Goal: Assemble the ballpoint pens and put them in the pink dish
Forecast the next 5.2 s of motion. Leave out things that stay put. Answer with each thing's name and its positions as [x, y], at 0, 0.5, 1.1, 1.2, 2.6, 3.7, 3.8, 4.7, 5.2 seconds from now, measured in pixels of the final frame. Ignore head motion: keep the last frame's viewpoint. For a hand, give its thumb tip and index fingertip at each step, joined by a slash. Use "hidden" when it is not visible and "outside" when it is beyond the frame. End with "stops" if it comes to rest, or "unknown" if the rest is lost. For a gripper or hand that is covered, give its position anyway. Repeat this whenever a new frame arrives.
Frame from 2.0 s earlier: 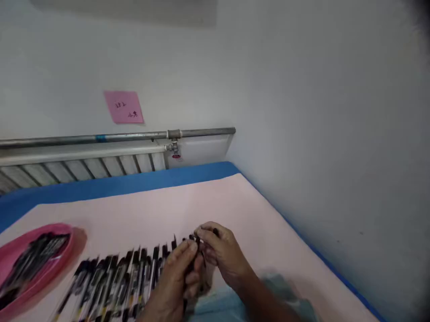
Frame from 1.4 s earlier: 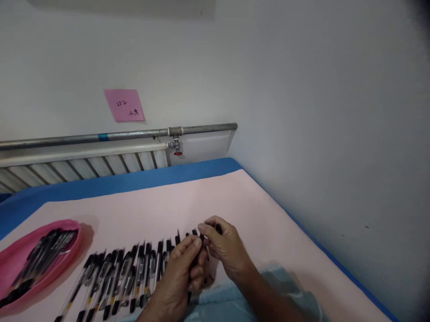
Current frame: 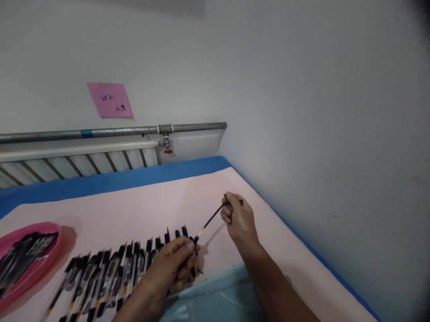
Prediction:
clear pen barrel with black grip: [183, 261] [176, 258] [178, 257] [178, 257] [197, 240] stops
thin black ink refill: [212, 218] [211, 233] [184, 247] [183, 250] [200, 240] stops
clear and black pen cap: [241, 202] [229, 205] [204, 223] [201, 228] [199, 218] [210, 256] [210, 256] [210, 239] [204, 240]
left hand: [196, 240]/[197, 249] [186, 237]/[189, 239] [188, 234]/[186, 231] [186, 232]/[184, 226] [154, 238]/[156, 232] [153, 239]/[155, 233] [153, 239]/[155, 234] [156, 241]/[158, 237] [157, 242]/[158, 238]
right hand: [226, 193]/[227, 198] [215, 198]/[217, 204] [188, 222]/[191, 225] [184, 225]/[188, 226] [193, 220]/[194, 223] [218, 262]/[216, 266] [218, 264]/[216, 269] [214, 239]/[213, 242] [206, 232]/[205, 234]

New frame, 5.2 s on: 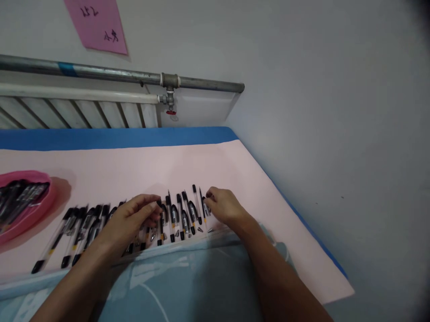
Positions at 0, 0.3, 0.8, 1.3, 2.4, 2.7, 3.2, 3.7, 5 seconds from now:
clear pen barrel with black grip: [198, 205] [198, 205] [198, 205] [197, 205] [188, 213] [188, 213] [198, 212] stops
right hand: [209, 198]/[206, 200] [208, 199]/[204, 199] [207, 195]/[204, 197] [204, 188]/[192, 183] [197, 194]/[180, 191] [196, 194]/[182, 191] [208, 187]/[202, 186] [205, 200]/[200, 199] [218, 218]/[213, 219]

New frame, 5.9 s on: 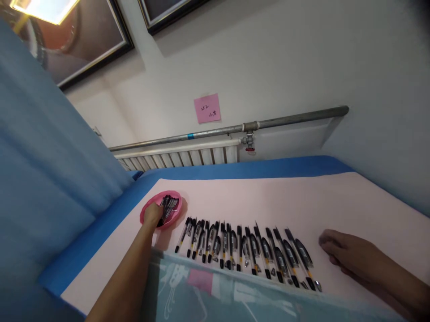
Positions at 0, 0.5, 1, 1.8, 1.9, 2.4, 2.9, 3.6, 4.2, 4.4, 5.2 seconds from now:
clear pen barrel with black grip: hidden hidden [321, 250] [291, 250] [289, 247] [294, 251] [292, 249] [294, 251] [293, 252] [290, 253] [289, 258]
clear and black pen cap: hidden hidden [329, 225] [359, 216] [354, 219] [330, 234] [330, 236] [331, 236] [329, 235] [333, 235] [341, 235]
right hand: [323, 244]/[319, 249] [320, 236]/[314, 237] [328, 220]/[311, 231] [345, 214]/[342, 213] [331, 218]/[334, 223] [304, 224]/[303, 229] [302, 224]/[298, 229] [301, 225]/[298, 228] [300, 225]/[299, 227] [305, 225]/[300, 226] [310, 226]/[307, 232]

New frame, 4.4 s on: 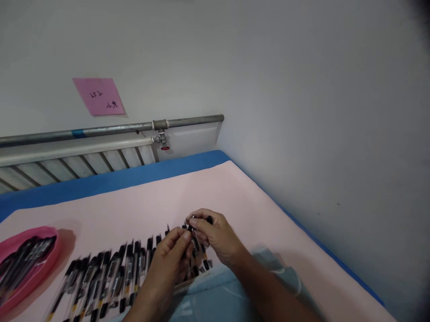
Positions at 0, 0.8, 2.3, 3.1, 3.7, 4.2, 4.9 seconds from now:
clear pen barrel with black grip: [185, 250] [183, 256] [188, 264] [208, 240] stops
clear and black pen cap: [209, 219] [214, 216] [203, 221] [207, 210] [212, 219] [212, 222] [216, 227]
thin black ink refill: hidden hidden [195, 263] [210, 238] stops
left hand: [191, 230]/[190, 240] [192, 233]/[192, 242] [194, 235]/[196, 240] [184, 228]/[188, 232] stops
right hand: [191, 219]/[189, 221] [196, 218]/[196, 223] [192, 222]/[196, 223] [201, 216]/[203, 216] [210, 225]/[208, 227] [211, 224]/[208, 224] [218, 231]/[213, 233]

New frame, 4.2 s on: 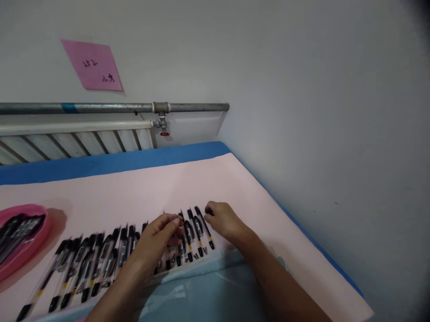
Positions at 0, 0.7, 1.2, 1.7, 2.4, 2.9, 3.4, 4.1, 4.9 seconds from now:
clear and black pen cap: [209, 211] [213, 216] [217, 220] [207, 220] [205, 222] [205, 222] [205, 222] [205, 222] hidden
clear pen barrel with black grip: hidden hidden hidden hidden hidden hidden hidden [83, 235] [178, 230]
clear and black pen cap: hidden hidden hidden hidden hidden hidden hidden [98, 197] [188, 204]
left hand: [182, 218]/[183, 220] [182, 219]/[183, 220] [182, 219]/[183, 222] [181, 219]/[182, 222] [177, 218]/[180, 219] outside outside [90, 208]/[104, 208] [185, 212]/[185, 218]
right hand: [208, 213]/[204, 213] [214, 221]/[209, 222] [216, 225]/[211, 224] [213, 215]/[205, 213] [219, 213]/[215, 216] [215, 208]/[217, 211] [214, 207]/[217, 210] [218, 207]/[218, 212] [199, 193]/[189, 201]

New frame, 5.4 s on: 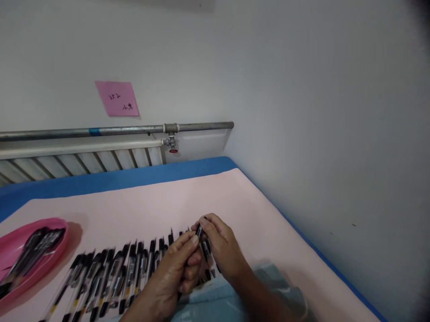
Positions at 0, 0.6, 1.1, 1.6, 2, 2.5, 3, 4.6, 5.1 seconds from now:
clear and black pen cap: [200, 230] [205, 231] [205, 229] [206, 227] [207, 227] hidden hidden hidden [223, 209]
small silver pen tip: hidden hidden [197, 224] [193, 230] [194, 226] [194, 225] hidden hidden [216, 207]
left hand: [198, 235]/[195, 243] [200, 238]/[200, 251] [195, 235]/[196, 238] [196, 237]/[192, 249] [194, 235]/[191, 250] [192, 234]/[190, 247] [194, 236]/[191, 248] [192, 236]/[190, 246] [199, 238]/[196, 251]
right hand: [202, 217]/[198, 228] [209, 213]/[204, 222] [206, 220]/[205, 221] [195, 226]/[194, 232] [193, 226]/[196, 231] [193, 224]/[191, 225] unknown

